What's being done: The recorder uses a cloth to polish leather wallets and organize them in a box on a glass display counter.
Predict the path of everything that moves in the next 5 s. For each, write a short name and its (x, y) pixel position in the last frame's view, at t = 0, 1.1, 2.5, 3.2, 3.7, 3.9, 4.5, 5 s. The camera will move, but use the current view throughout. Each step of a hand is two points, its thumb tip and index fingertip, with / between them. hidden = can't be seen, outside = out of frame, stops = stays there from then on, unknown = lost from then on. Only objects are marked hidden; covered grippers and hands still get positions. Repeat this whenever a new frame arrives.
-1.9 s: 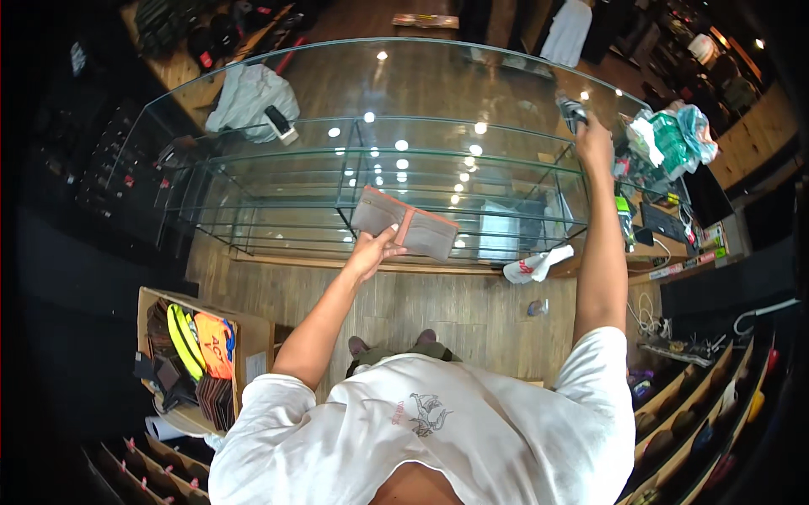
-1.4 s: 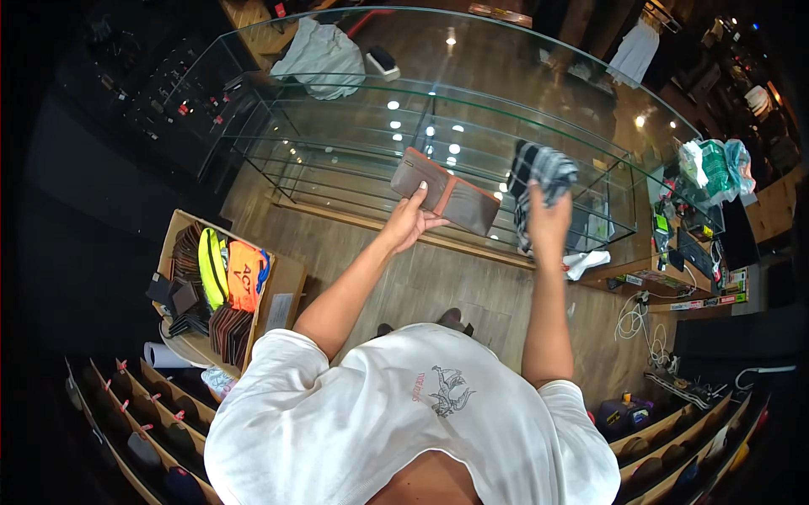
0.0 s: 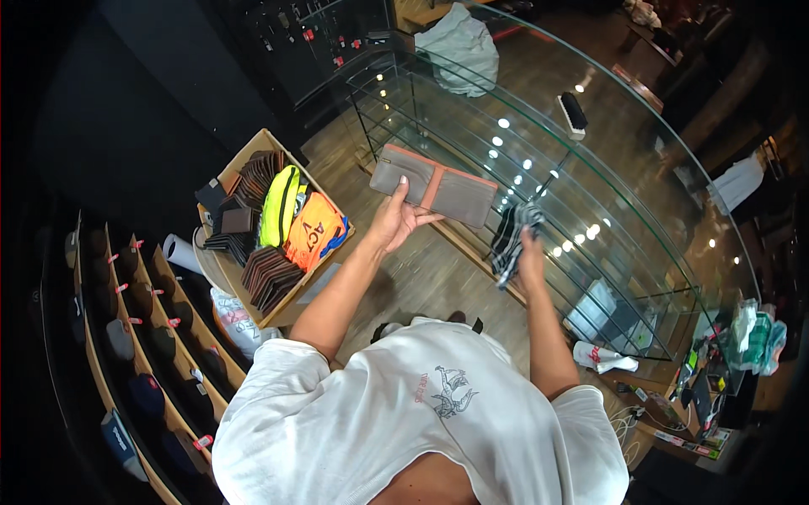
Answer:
orange-brown leather wallet with dark interior: (432, 186) (390, 171) (399, 203) (401, 208) (396, 186) (412, 191) (439, 177) (464, 219)
black and white plaid cloth: (516, 235) (414, 142) (412, 168) (416, 153) (399, 174) (461, 224) (450, 213) (470, 258)
left hand: (402, 178)/(429, 178) (402, 192)/(410, 179) (403, 168)/(407, 159) (379, 162)/(418, 173) (379, 153)/(417, 164) (405, 168)/(430, 183) (423, 177)/(458, 180) (445, 204)/(480, 202)
right hand: (514, 231)/(511, 224) (423, 177)/(423, 144) (411, 181)/(418, 178) (407, 182)/(412, 162) (403, 207)/(408, 189) (481, 214)/(476, 230) (432, 252)/(433, 219) (460, 288)/(460, 258)

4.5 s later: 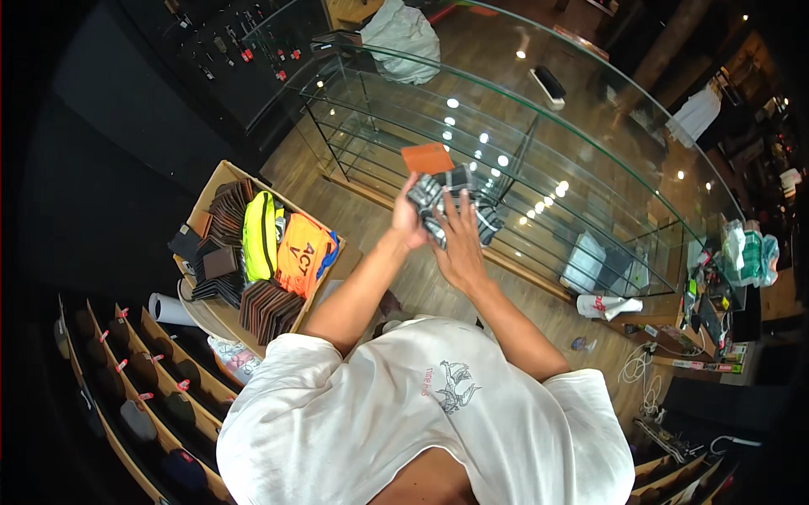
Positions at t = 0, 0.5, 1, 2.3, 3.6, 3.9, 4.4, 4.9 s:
orange-brown leather wallet with dark interior: (431, 170) (526, 240) (524, 230) (420, 209) (322, 121) (337, 120) (352, 71) (329, 64)
black and white plaid cloth: (453, 205) (476, 242) (476, 227) (469, 235) (388, 157) (432, 139) (436, 120) (400, 109)
left hand: (416, 174)/(450, 170) (445, 196)/(477, 188) (443, 194)/(477, 185) (431, 194)/(433, 187) (374, 172)/(385, 169) (377, 151)/(392, 149) (340, 122)/(371, 131) (328, 112)/(328, 103)
right hand: (438, 246)/(433, 214) (473, 276)/(467, 246) (460, 257)/(463, 228) (472, 196)/(461, 201) (386, 179)/(389, 153) (440, 127)/(435, 140) (419, 114)/(425, 122) (387, 119)/(400, 117)

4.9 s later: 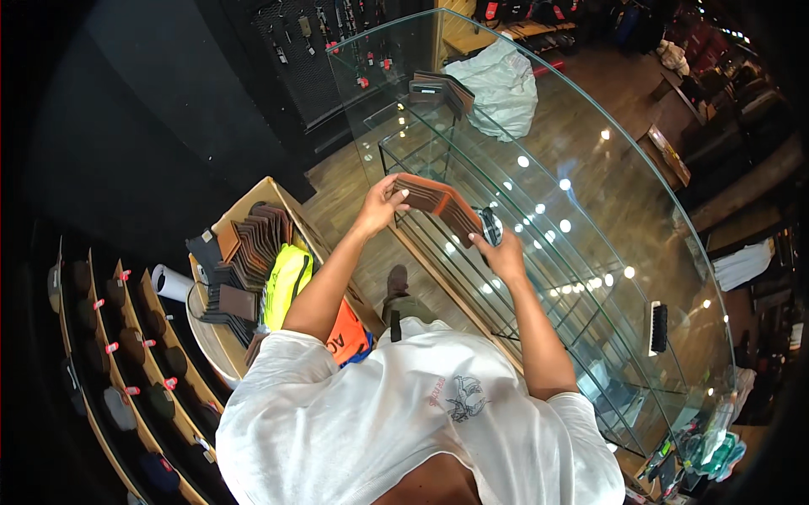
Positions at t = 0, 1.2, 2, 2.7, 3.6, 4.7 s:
orange-brown leather wallet with dark interior: (441, 206) (431, 104) stops
black and white plaid cloth: (489, 226) (480, 126) (479, 118) (483, 124) (522, 136) (485, 133)
black wallet with tan interior and ID window: (442, 78) (442, 78) (443, 77) (453, 83) (456, 90) (473, 106)
left hand: (406, 191)/(409, 176) (421, 100)/(419, 96) (414, 96)/(416, 93) (429, 95)/(429, 86) (448, 99)/(459, 105) (457, 101)/(479, 122)
right hand: (472, 236)/(485, 233) (471, 123)/(486, 127) (476, 111)/(492, 121) (482, 114)/(492, 125) (529, 121)/(540, 139) (458, 133)/(475, 118)

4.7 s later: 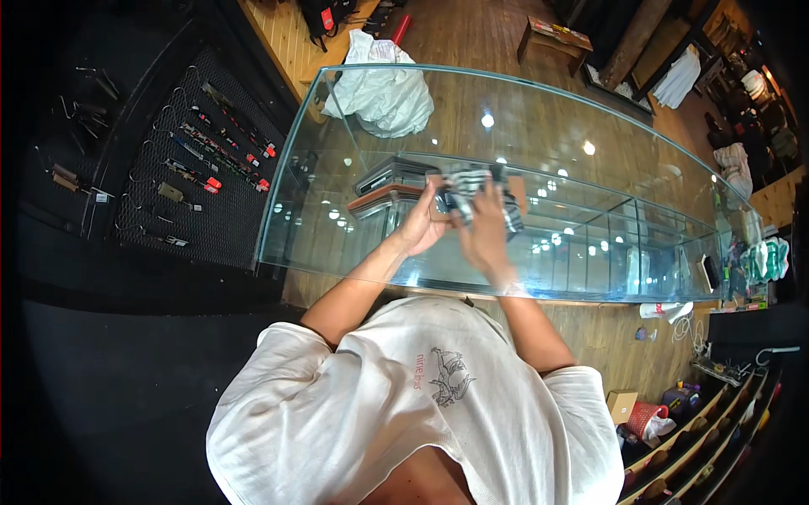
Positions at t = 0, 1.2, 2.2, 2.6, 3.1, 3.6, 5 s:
black and white plaid cloth: (480, 198) (521, 186) (498, 216) (516, 220) (439, 279) (300, 343) (500, 125)
black wallet with tan interior and ID window: (474, 196) (484, 191) (474, 184) (476, 216) (382, 255) (238, 341) (441, 134)
left hand: (425, 180)/(460, 185) (468, 189)/(482, 183) (453, 181)/(478, 185) (464, 207)/(470, 202) (401, 246)/(416, 248) (239, 354)/(264, 317) (455, 118)/(497, 107)
right hand: (453, 216)/(457, 187) (519, 211)/(535, 172) (493, 231)/(504, 199) (508, 225)/(506, 217) (452, 310)/(430, 279) (323, 387)/(273, 349) (480, 127)/(481, 90)

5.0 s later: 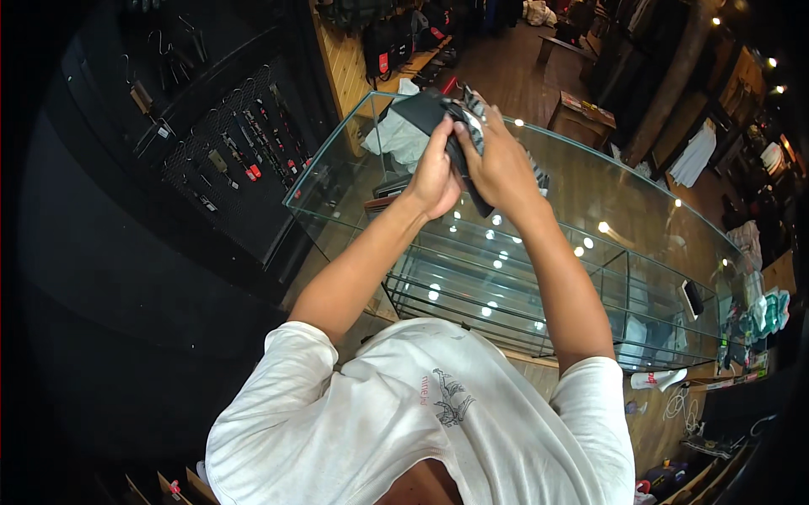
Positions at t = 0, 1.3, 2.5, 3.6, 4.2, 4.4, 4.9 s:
black and white plaid cloth: (487, 133) (487, 112) (486, 104) (459, 132) (498, 149) (527, 132) (505, 91)
black wallet with tan interior and ID window: (445, 136) (457, 181) (449, 107) (433, 135) (439, 138) (442, 138) (449, 126)
left hand: (454, 120)/(487, 121) (429, 114)/(472, 122) (444, 87)/(409, 70) (411, 149)/(405, 136) (412, 150)/(403, 138) (413, 150)/(406, 140) (416, 113)/(430, 113)
right hand: (471, 130)/(477, 108) (449, 145)/(446, 109) (473, 126)/(480, 102) (454, 138)/(456, 117) (509, 153)/(510, 138) (526, 142)/(540, 130) (501, 124)/(485, 76)

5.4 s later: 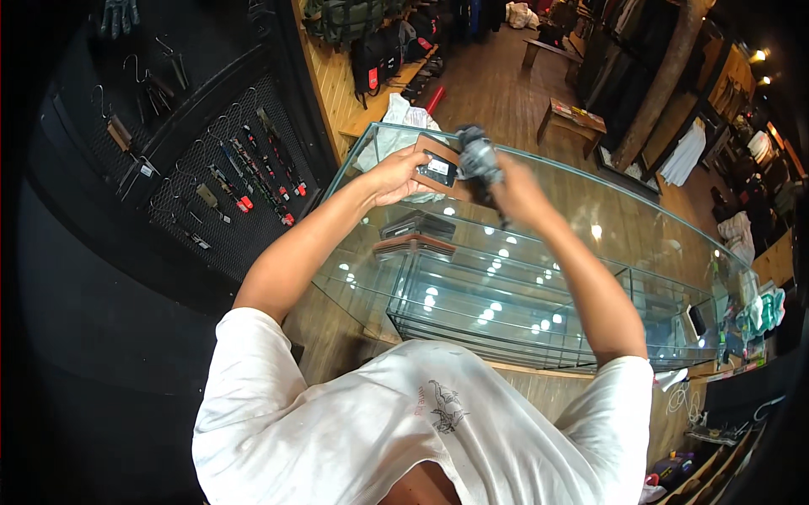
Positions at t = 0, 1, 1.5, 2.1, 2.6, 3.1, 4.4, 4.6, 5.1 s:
orange-brown leather wallet with dark interior: (415, 245) (415, 245) (415, 245) (415, 245) (415, 245) (412, 236) (399, 186) (429, 156) (440, 147)
black and white plaid cloth: (479, 164) (491, 180) (500, 184) (516, 170) (532, 165) (529, 177) (533, 169) (519, 180) (517, 182)
black wallet with tan interior and ID window: (455, 173) (457, 176) (446, 145) (434, 144) (426, 129) stops
dark grey wallet: (418, 226) (418, 226) (418, 226) (418, 226) (418, 226) (415, 219) (403, 163) (430, 136) (442, 128)
left hand: (429, 159)/(440, 153) (418, 148)/(434, 152) (407, 137)/(414, 129) (374, 138)/(368, 112) (382, 324)/(382, 315) (391, 245)/(392, 230) (375, 198)/(371, 179) (405, 171)/(400, 150) (402, 164)/(386, 132)
right hand: (491, 190)/(478, 163) (512, 197)/(497, 181) (487, 161)/(494, 161) (497, 139)/(512, 140) (514, 128)/(517, 141) (502, 149)/(506, 161) (506, 142)/(507, 139) (492, 162)/(495, 141) (500, 167)/(507, 146)

